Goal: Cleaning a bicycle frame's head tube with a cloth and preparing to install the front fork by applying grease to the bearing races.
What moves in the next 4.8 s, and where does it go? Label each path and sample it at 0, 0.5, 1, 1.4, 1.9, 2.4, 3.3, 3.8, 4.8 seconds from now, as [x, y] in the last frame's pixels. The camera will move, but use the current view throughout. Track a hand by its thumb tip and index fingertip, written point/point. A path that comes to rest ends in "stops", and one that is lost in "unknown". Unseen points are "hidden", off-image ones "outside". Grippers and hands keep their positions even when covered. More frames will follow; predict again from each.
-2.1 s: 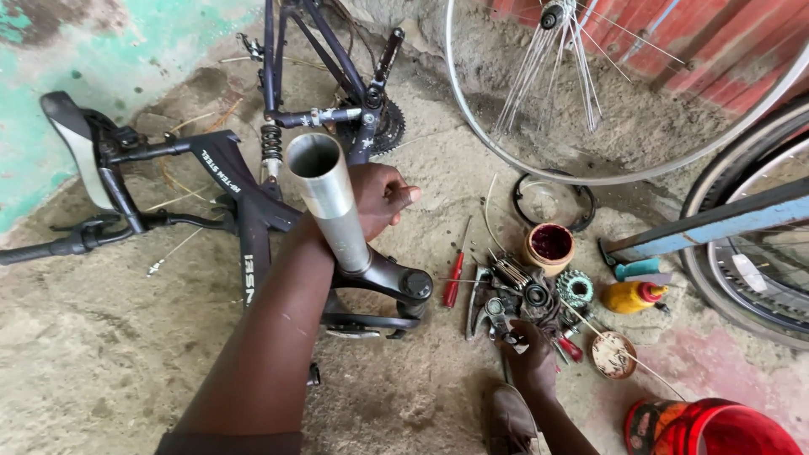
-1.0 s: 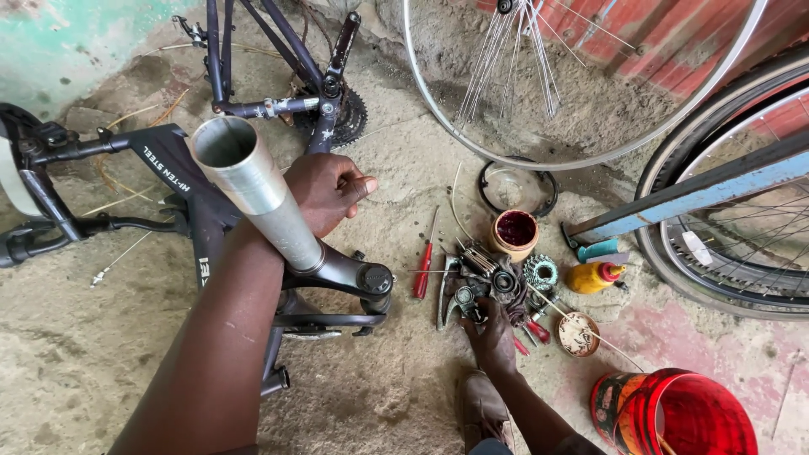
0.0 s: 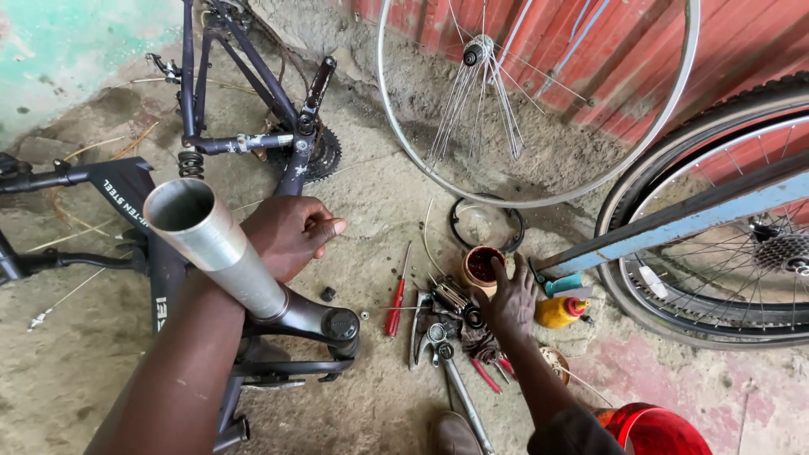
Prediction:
tan jar of red grease: [483, 269] [485, 260] [475, 263] [470, 259] [484, 259] stops
right hand: [470, 286]/[496, 261] [467, 264]/[518, 249] [478, 288]/[489, 251] [461, 276]/[471, 256] [461, 270]/[481, 251] [462, 266]/[473, 254] [461, 268]/[476, 256] [457, 275]/[484, 263] [461, 280]/[482, 262]

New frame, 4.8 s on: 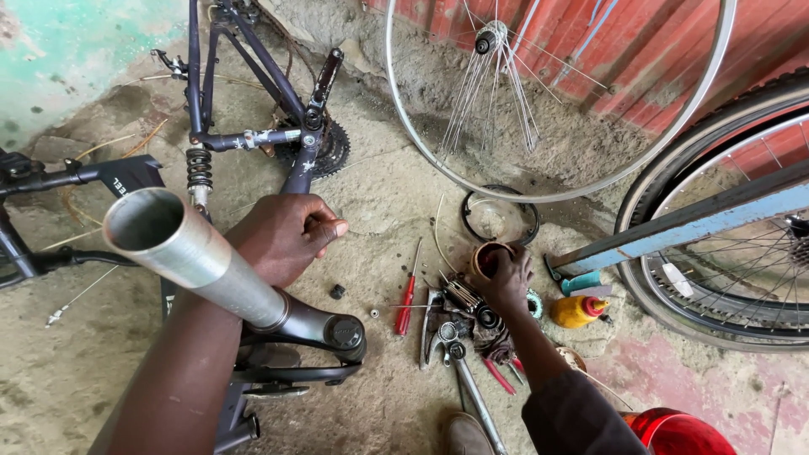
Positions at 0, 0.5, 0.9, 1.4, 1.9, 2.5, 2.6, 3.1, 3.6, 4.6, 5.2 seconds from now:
black suspension fork with silver steerer tube: [281, 318] [284, 295] [278, 307] [268, 335] [273, 337] [96, 402] [94, 391] [135, 363] [156, 346] [206, 252] [210, 246]
tan jar of red grease: [490, 262] [472, 270] stops
left hand: [334, 230]/[333, 240] [284, 188]/[303, 225] [227, 206]/[251, 247] [180, 284]/[200, 282] [180, 427]/[86, 320] [15, 338]/[18, 307] [10, 331]/[17, 303] [57, 329]/[38, 303] [29, 363]/[28, 329] [252, 413]/[209, 360] [225, 394]/[184, 372]
right hand: [469, 280]/[492, 262] [463, 268]/[483, 241] [333, 184]/[356, 154] [306, 251]/[325, 225] [316, 253]/[338, 229] [358, 370]/[379, 360] [331, 392]/[342, 380] [305, 402]/[327, 385] [271, 367]/[315, 274] [264, 325]/[297, 258] [260, 351]/[284, 308]

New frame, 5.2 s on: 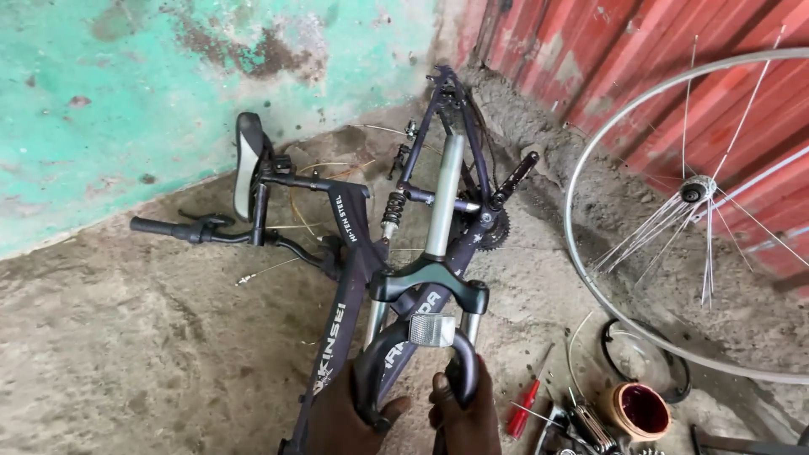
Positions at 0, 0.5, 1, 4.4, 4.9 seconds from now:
black suspension fork with silver steerer tube: [431, 274] [392, 293] [110, 379] outside outside
dark purple Barracuda bicycle frame: [383, 281] [383, 281] [383, 281] [411, 243] [383, 223]
left hand: [403, 405]/[373, 369] [367, 401]/[359, 392] [169, 436]/[191, 442] unknown
right hand: [440, 381]/[462, 352] [422, 401]/[472, 367] [453, 381]/[482, 355] [541, 336]/[515, 290] [556, 360]/[509, 265]

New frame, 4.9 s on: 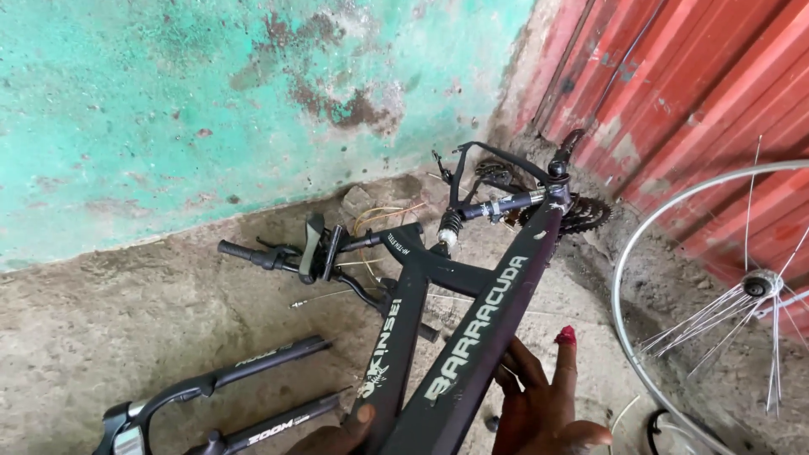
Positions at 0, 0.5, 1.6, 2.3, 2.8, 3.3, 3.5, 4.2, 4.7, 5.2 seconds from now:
dark purple Barracuda bicycle frame: [455, 278] [470, 295] [468, 295] [469, 320] [463, 306] [455, 289] [452, 282] [447, 295] stops
right hand: [612, 433]/[560, 332] [613, 436]/[558, 337] outside outside/[485, 435] [506, 451]/[504, 416] outside/[501, 433] outside outside outside outside

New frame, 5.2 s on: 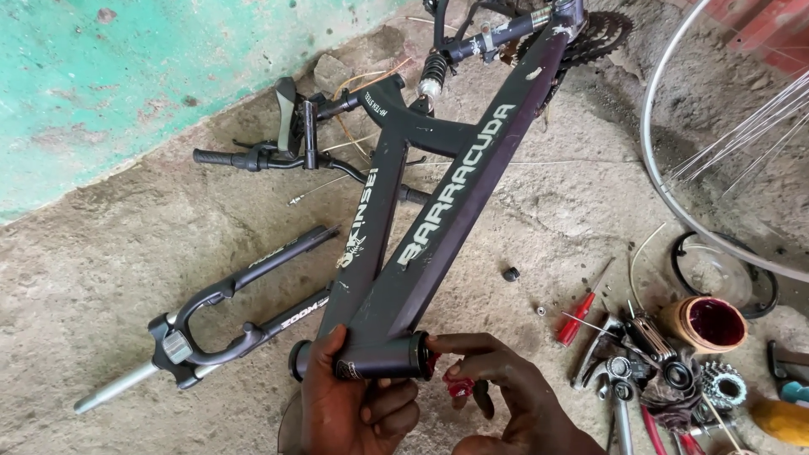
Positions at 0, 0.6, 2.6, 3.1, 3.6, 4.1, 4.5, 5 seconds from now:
left hand: [338, 330]/[402, 324] [351, 319]/[406, 334] [336, 327]/[405, 315] [336, 326]/[406, 317] [337, 328]/[406, 318] [335, 327]/[412, 329] [336, 331]/[400, 324] [331, 340]/[399, 336]
right hand: [465, 451]/[455, 382] [534, 421]/[490, 329] unknown

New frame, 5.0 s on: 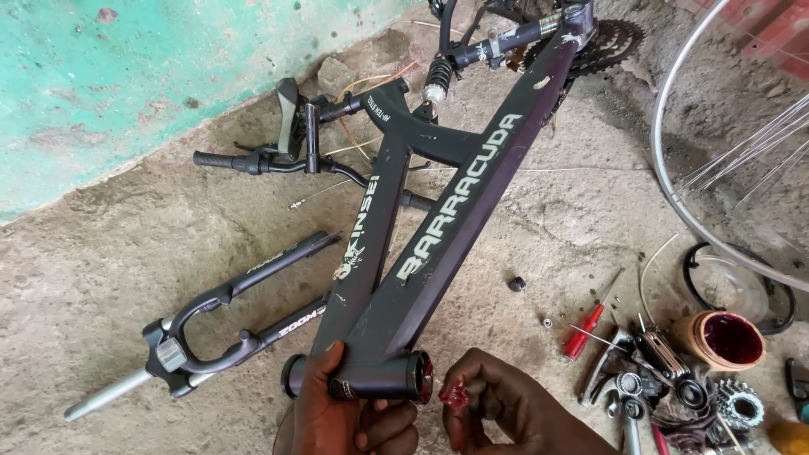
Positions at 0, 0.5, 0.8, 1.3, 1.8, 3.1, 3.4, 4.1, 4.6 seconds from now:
left hand: [333, 345]/[402, 342] [332, 340]/[399, 338] [334, 339]/[401, 334] [336, 343]/[407, 333] [336, 342]/[406, 339] [337, 341]/[407, 330] [332, 342]/[403, 336] [335, 340]/[405, 324] [339, 337]/[408, 334]
right hand: [458, 446]/[445, 399] outside/[424, 373] [456, 443]/[444, 379] [464, 448]/[446, 391] [544, 390]/[436, 369] [478, 424]/[441, 392] [482, 418]/[447, 354] [448, 350]/[443, 317] [443, 336]/[428, 298]

